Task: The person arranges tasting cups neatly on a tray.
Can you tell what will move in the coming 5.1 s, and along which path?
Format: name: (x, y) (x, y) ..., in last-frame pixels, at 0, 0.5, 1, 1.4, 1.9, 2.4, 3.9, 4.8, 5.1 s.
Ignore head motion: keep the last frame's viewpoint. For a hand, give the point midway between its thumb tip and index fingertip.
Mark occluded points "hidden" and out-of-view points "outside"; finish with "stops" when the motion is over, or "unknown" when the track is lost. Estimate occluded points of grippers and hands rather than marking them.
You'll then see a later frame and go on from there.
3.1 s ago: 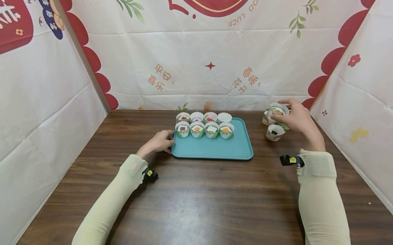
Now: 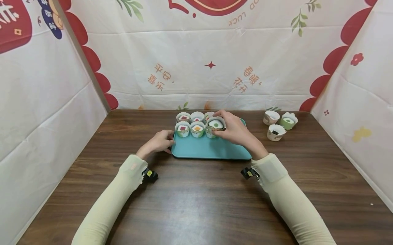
green paper cup with green-dot sample: (216, 126) (208, 128) (196, 133) (190, 135) (182, 138) stops
right hand: (219, 123) (210, 127) (198, 131) (192, 133) (186, 137) (187, 140) (192, 139) (194, 138) (197, 134)

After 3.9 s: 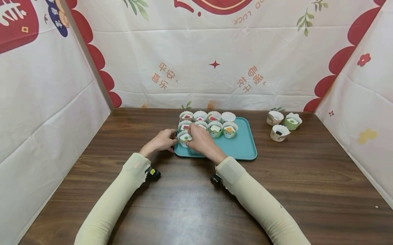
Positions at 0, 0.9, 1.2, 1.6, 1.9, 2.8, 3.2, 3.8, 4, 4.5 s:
right hand: (195, 139) (197, 137) (201, 133) (214, 126) (228, 122) (270, 116) (285, 119) (289, 127) (288, 129) (286, 131)

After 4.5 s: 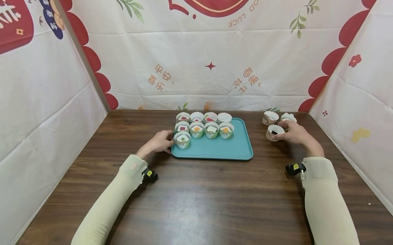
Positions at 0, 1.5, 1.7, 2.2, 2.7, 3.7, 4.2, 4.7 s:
white paper cup with black sample: (275, 133) (268, 124) (264, 124) (247, 124) (237, 126) (209, 132) (200, 134) (198, 136)
right hand: (282, 131) (274, 121) (269, 120) (252, 122) (242, 124) (213, 131) (205, 133) (203, 133)

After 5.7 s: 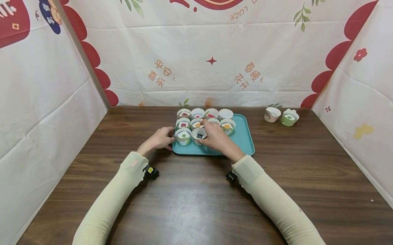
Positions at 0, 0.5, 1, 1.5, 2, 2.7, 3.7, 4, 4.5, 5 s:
green paper cup with green-dot sample: (290, 118) (290, 118) (290, 118) (290, 118) (290, 118) (290, 117) (292, 119) (294, 118) (291, 112) (277, 112)
right hand: (205, 132) (205, 133) (213, 121) (245, 109) (285, 112) (296, 112) (301, 117) (302, 115) (298, 110) (284, 110)

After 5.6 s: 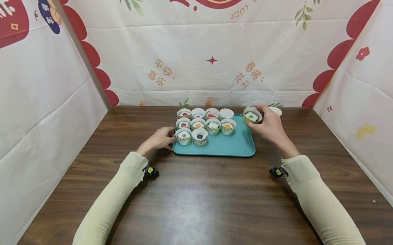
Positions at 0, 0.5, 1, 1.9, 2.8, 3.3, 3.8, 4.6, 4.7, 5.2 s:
green paper cup with green-dot sample: (252, 116) (232, 124) (218, 130) (216, 135) stops
right hand: (257, 114) (238, 121) (223, 129) (221, 133) (220, 136) (222, 134) (222, 134) (252, 110) (259, 107) (279, 104)

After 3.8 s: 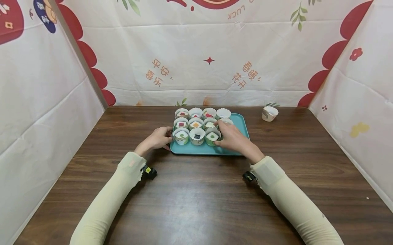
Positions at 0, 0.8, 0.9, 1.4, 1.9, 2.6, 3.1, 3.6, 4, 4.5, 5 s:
white paper cup with red sample: (270, 114) (270, 114) (269, 114) (268, 113) (269, 112) (271, 114) (273, 113) (270, 112) (263, 112) (249, 121) (240, 127)
right hand: (219, 133) (249, 110) (256, 107) (276, 104) (276, 107) (279, 110) (280, 111) (278, 109) (269, 110) (253, 118) (244, 124)

